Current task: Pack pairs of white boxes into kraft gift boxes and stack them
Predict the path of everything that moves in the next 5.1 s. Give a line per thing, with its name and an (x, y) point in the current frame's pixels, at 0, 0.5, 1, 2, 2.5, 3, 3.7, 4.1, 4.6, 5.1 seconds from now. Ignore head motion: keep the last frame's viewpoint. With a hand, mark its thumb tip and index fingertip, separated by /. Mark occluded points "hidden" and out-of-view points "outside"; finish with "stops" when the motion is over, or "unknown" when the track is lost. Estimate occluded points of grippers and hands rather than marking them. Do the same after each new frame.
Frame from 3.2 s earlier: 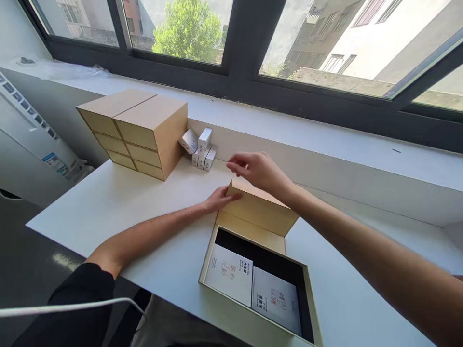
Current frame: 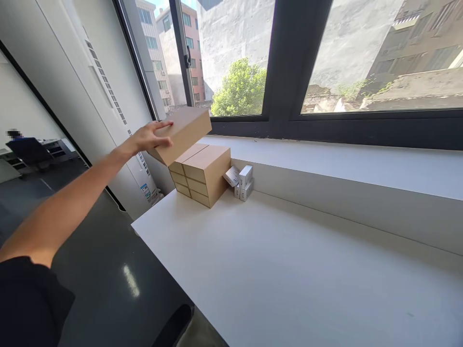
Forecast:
kraft gift box: (181, 133) (189, 145) (183, 151) stops
kraft gift box: hidden hidden hidden hidden (319, 342) outside outside (311, 312) (319, 290) (312, 321)
small white printed box: (246, 174) (246, 174) (246, 174) (246, 174) (246, 174) (246, 174) (246, 174) (246, 174) (241, 173) (376, 330)
left hand: (173, 143)/(171, 124) (185, 151)/(182, 141) (205, 192)/(206, 180) (252, 273)/(264, 270) (248, 267)/(258, 265) (256, 318)/(243, 311) (267, 274)/(259, 226) (284, 256)/(277, 249) (279, 247)/(277, 247) (270, 244)/(276, 238)

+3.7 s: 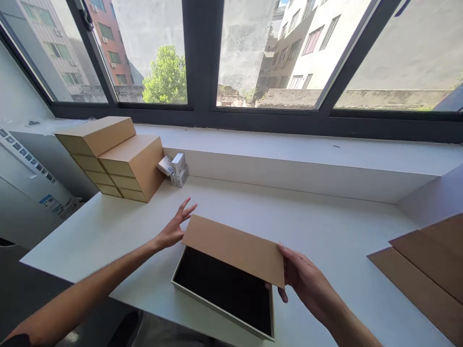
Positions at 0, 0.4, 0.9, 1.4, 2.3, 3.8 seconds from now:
kraft gift box: (230, 278) (227, 246) (231, 230) (229, 251) (227, 255) (224, 250)
small white printed box: (178, 162) (178, 162) (171, 155) (249, 237) (178, 252) hidden
small white printed box: (181, 178) (181, 178) (181, 178) (181, 178) (181, 178) (206, 277)
left hand: (198, 234)/(191, 199) (210, 216)/(206, 213) (208, 211)/(207, 211) (202, 211)/(206, 205) (203, 210)/(207, 206) (199, 214)/(203, 206)
right hand: (276, 243)/(259, 250) (254, 180)/(264, 198) (180, 158)/(174, 157) (268, 226)/(277, 230) (183, 194)/(195, 205) (234, 270)/(212, 262)

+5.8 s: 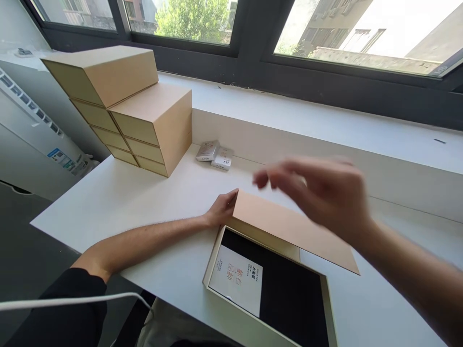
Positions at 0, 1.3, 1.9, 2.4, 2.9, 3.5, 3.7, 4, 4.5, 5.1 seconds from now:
kraft gift box: (273, 275) (262, 265) (261, 260) (271, 278) (276, 271) (275, 275) (266, 276) (263, 265) (259, 260) (256, 264)
small white printed box: (208, 150) (339, 318) (282, 315) (288, 318) stops
small white printed box: (223, 158) (223, 158) (223, 158) (223, 158) (222, 160) (245, 170) (310, 211) (303, 341) outside outside
right hand: (254, 173)/(243, 175) (356, 301)/(353, 286) (281, 336)/(262, 299) (328, 321)/(300, 293) (237, 161)/(219, 157) (241, 171)/(237, 150) (302, 195)/(287, 164) (290, 301)/(267, 269) outside/(308, 308) outside/(406, 329)

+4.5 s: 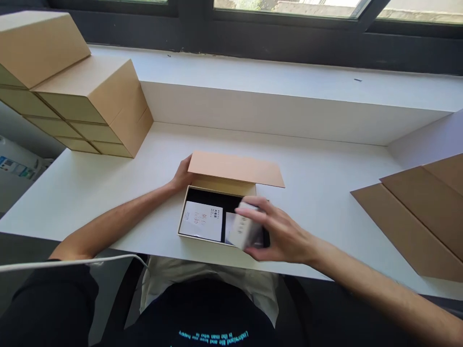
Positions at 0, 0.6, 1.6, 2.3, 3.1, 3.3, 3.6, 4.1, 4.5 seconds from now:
kraft gift box: (226, 202) (224, 206) (224, 214) stops
small white printed box: (202, 221) (202, 221) (202, 221) (203, 228) (187, 228) stops
small white printed box: (231, 229) (231, 229) (231, 229) (231, 229) (231, 229) (231, 229) (241, 232) (239, 235) (228, 227)
small white printed box: (247, 225) (286, 219) (259, 224) (274, 210) (285, 213) stops
left hand: (199, 166)/(202, 162) (200, 167)/(200, 164) (247, 211)/(262, 219) (222, 237)/(221, 231) unknown
right hand: (252, 245)/(239, 207) (285, 212)/(298, 200) (254, 242)/(256, 232) (275, 217)/(284, 205) unknown

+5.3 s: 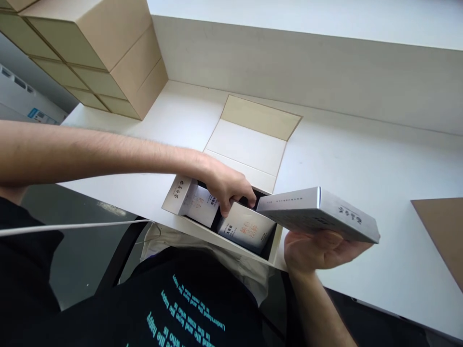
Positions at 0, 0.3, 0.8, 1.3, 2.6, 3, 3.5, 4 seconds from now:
small white printed box: (177, 194) (177, 194) (177, 194) (187, 199) (200, 218) (199, 214) (201, 214) (202, 210)
small white printed box: (318, 214) (317, 214) (305, 220) (254, 231) (250, 231) (247, 232) (255, 238) (255, 237)
left hand: (226, 211)/(252, 210) (229, 208)/(251, 213) (239, 189)/(242, 192) (174, 220)/(215, 181) (217, 223)/(233, 212) (215, 224)/(237, 197) (215, 210)/(236, 190) (225, 117)/(223, 108)
right hand: (327, 231)/(356, 218) (323, 230)/(352, 220) (291, 228)/(334, 223) (262, 240)/(262, 240) (238, 240)/(232, 214) (229, 228)/(232, 216) (254, 216)/(247, 207) (267, 266)/(272, 239)

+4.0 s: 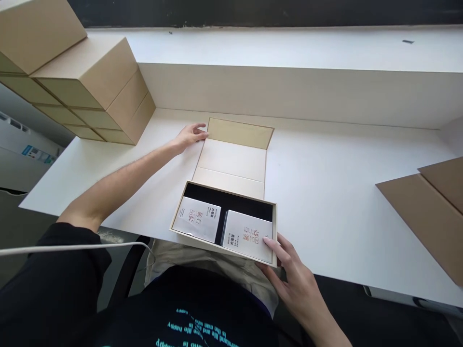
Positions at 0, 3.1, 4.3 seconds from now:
kraft gift box: (36, 34) (244, 97) (321, 159)
kraft gift box: (227, 207) (191, 182) (191, 182)
left hand: (208, 134)/(205, 127) (208, 102)/(189, 107) unknown
right hand: (263, 262)/(262, 235) (286, 78)/(304, 96) (426, 132)/(360, 144)

